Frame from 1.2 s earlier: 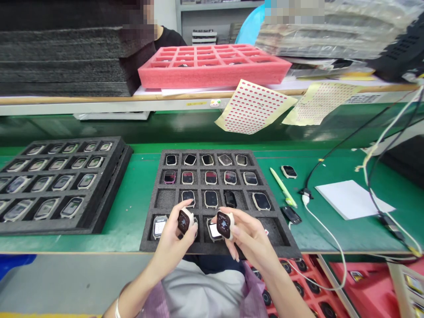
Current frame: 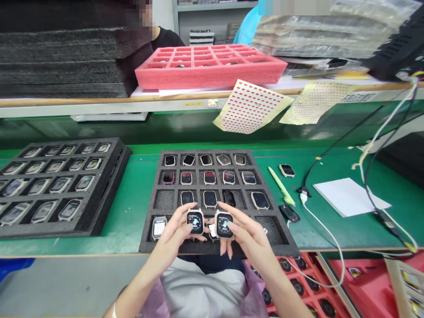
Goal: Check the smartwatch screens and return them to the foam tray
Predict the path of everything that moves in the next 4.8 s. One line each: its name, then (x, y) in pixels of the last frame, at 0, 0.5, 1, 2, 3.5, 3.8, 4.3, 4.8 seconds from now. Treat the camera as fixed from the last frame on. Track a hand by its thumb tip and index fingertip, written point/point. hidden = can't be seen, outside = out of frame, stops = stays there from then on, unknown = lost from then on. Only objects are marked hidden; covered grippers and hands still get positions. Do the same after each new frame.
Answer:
silver smartwatch: (195, 222) (195, 223) (192, 221) (166, 193) hidden hidden (158, 207) (158, 207)
silver smartwatch: (224, 224) (225, 227) (259, 228) (274, 232) stops
silver smartwatch: (186, 198) (186, 198) (186, 198) (186, 198) (192, 202) (193, 181) (192, 188) (190, 189)
silver smartwatch: (260, 200) (260, 200) (260, 200) (258, 201) (223, 177) (220, 183) stops
left hand: (193, 221)/(196, 203) (194, 223)/(198, 207) (194, 220)/(197, 205) (179, 203)/(172, 183) (197, 195)/(195, 201) (197, 174)/(199, 174) (200, 193)/(200, 180) (196, 196)/(200, 181)
right hand: (228, 222)/(217, 202) (223, 227)/(219, 205) (258, 236)/(252, 216) (257, 198)/(253, 192) (226, 177)/(214, 167) (220, 183)/(210, 176) (223, 188)/(210, 179) (224, 188)/(213, 177)

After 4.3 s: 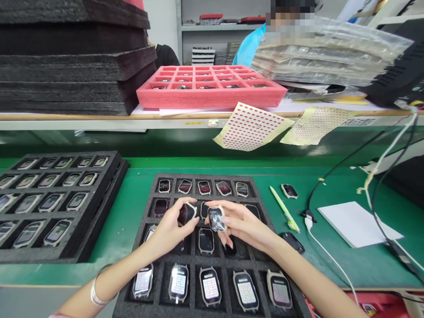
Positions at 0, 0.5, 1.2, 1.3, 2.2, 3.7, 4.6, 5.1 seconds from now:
silver smartwatch: (187, 214) (185, 216) (184, 217) (183, 214) (181, 213) (193, 214) (192, 218) (189, 227)
silver smartwatch: (217, 218) (217, 216) (219, 220) (220, 219) (223, 218) (221, 215) (260, 245) (260, 247)
left hand: (196, 218)/(196, 203) (192, 221)/(196, 203) (191, 221)/(195, 205) (190, 220)/(194, 204) (189, 217)/(191, 202) (195, 217)/(199, 202) (198, 215)/(198, 204) (197, 238)/(197, 211)
right hand: (221, 216)/(207, 203) (221, 217)/(210, 202) (224, 223)/(209, 206) (224, 223)/(209, 205) (228, 220)/(213, 205) (219, 214)/(211, 197) (258, 249)/(244, 230) (228, 247)/(226, 241)

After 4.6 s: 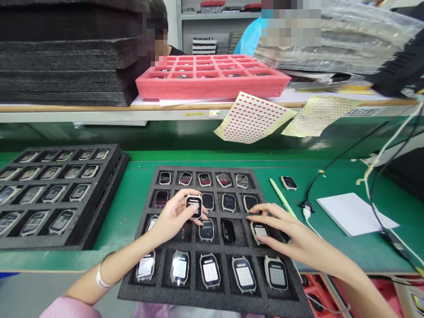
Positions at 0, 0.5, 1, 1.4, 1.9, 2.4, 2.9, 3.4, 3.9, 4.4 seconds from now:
silver smartwatch: (193, 207) (191, 216) (188, 221) (186, 225) (183, 230) stops
black smartwatch: (228, 231) (231, 233) (240, 228) (224, 213) (231, 192) (222, 199) (223, 201) (224, 202) stops
silver smartwatch: (206, 230) (206, 230) (209, 230) (210, 227) (202, 201) (195, 204) stops
left hand: (200, 204)/(199, 195) (198, 227)/(198, 201) (203, 230)/(203, 227) (214, 235)/(211, 228) (204, 196)/(207, 185) (204, 208)/(204, 189) (201, 210)/(206, 191) stops
right hand: (258, 237)/(244, 219) (229, 235)/(226, 230) (225, 219)/(222, 218) (226, 213)/(214, 195) (234, 190)/(221, 177) (226, 200)/(214, 185) (225, 203)/(214, 190) (225, 205)/(213, 192) (224, 207)/(212, 193) (222, 207)/(211, 194)

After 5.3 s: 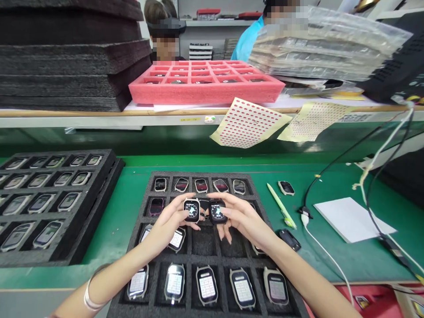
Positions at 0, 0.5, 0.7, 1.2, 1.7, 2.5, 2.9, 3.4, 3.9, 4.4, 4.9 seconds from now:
black smartwatch: (217, 211) (219, 212) (219, 213) (231, 243) (237, 259) stops
silver smartwatch: (191, 210) (192, 211) (192, 211) (195, 217) (195, 219) (201, 255) stops
silver smartwatch: hidden hidden hidden (248, 210) (247, 210) (242, 203) (248, 215) (237, 203) (216, 197) (210, 207) (212, 211)
purple smartwatch: (156, 206) (156, 206) (156, 206) (156, 206) (156, 206) (158, 209) (157, 213) (158, 209) (179, 200) (181, 207) (182, 211)
left hand: (191, 209)/(197, 195) (192, 211)/(197, 194) (193, 212)/(197, 195) (201, 217)/(203, 203) (203, 215)/(202, 206) (167, 205)/(161, 202) (158, 214)/(156, 213) (164, 205)/(165, 207) (188, 201)/(189, 189) (189, 211)/(189, 190) (189, 215)/(191, 196)
right hand: (219, 208)/(208, 195) (219, 210)/(209, 196) (214, 215)/(208, 198) (235, 258)/(222, 232) (246, 209)/(243, 204) (238, 197)/(234, 192) (243, 205)/(237, 200) (243, 201)/(232, 182) (222, 194)/(209, 180) (214, 207)/(202, 192) (217, 213)/(204, 196)

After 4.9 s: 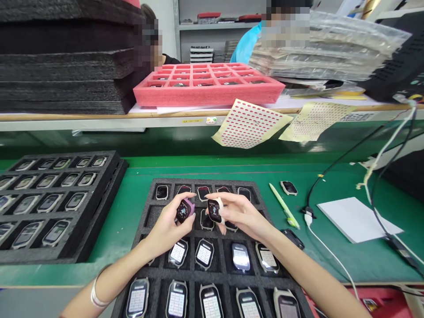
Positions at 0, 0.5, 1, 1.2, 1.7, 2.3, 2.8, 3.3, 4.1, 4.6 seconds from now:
silver smartwatch: (215, 209) (214, 211) (214, 212) (214, 211) (214, 210) (214, 207) (216, 208) (221, 215) (245, 216) (258, 216)
purple smartwatch: (185, 210) (184, 211) (184, 211) (182, 208) (177, 206) (187, 207) (188, 206) (188, 209) (183, 212) (173, 205)
silver smartwatch: (231, 226) (231, 226) (231, 226) (231, 226) (231, 226) (231, 226) (231, 226) (230, 223) (229, 220) (223, 221)
left hand: (191, 214)/(194, 195) (190, 215)/(192, 196) (191, 214)/(192, 194) (189, 211)/(189, 191) (184, 207)/(184, 188) (189, 205)/(192, 194) (189, 208)/(193, 195) (193, 213)/(194, 194) (191, 215)/(191, 195) (184, 211)/(182, 191)
right hand: (220, 211)/(206, 195) (219, 212)/(206, 197) (218, 213)/(204, 199) (217, 213)/(205, 198) (218, 212)/(206, 196) (217, 204)/(206, 191) (217, 206)/(207, 188) (222, 231)/(213, 197) (232, 216)/(228, 214) (221, 219)/(220, 219)

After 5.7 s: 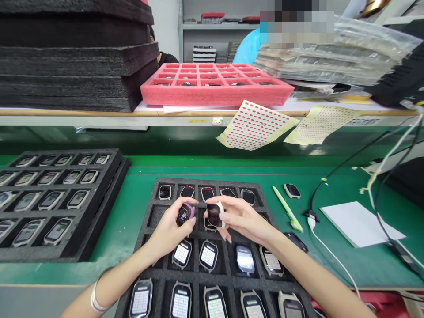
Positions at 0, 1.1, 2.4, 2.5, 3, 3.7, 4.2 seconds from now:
silver smartwatch: (215, 214) (223, 222) (218, 213) (218, 212) (220, 212) (233, 224) (239, 215)
left hand: (194, 217)/(196, 202) (199, 221)/(192, 206) (195, 215)/(196, 193) (192, 213)/(197, 194) (193, 213)/(198, 197) (192, 212)/(195, 194) (193, 213)/(190, 194)
right hand: (219, 215)/(206, 201) (231, 234)/(209, 209) (221, 210)/(207, 200) (220, 208)/(208, 198) (220, 210)/(209, 191) (236, 235)/(227, 213) (211, 220)/(206, 216)

